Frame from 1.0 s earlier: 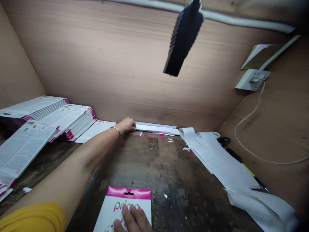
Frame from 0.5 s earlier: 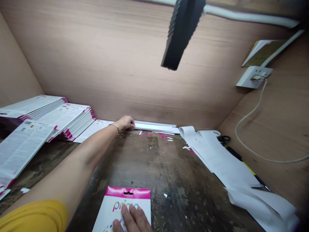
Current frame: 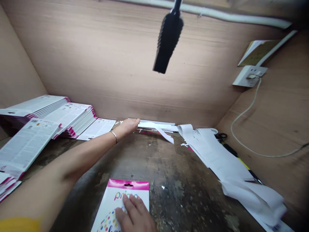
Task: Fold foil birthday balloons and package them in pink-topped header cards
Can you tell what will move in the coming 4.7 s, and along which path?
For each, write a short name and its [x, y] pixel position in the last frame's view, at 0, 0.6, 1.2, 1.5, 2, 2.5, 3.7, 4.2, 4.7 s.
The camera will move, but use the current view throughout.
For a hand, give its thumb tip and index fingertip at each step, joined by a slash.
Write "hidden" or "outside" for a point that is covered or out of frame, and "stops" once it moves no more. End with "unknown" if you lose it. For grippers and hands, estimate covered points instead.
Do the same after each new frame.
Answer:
pink-topped happy birthday balloon package: [121, 216] [121, 216] [121, 216] [121, 216] [121, 216] [121, 216] [121, 216] outside outside
long white paper strip: [155, 128] [163, 183] outside outside [183, 227] [139, 209] [170, 223] outside outside
left hand: [139, 128]/[139, 126] [100, 193]/[108, 179] outside/[106, 225] outside outside outside outside outside/[97, 207] outside/[114, 222]
right hand: [120, 219]/[119, 204] [170, 214]/[158, 192] [126, 226]/outside [128, 224]/outside [120, 229]/outside [126, 221]/[128, 231] outside outside outside/[141, 215]

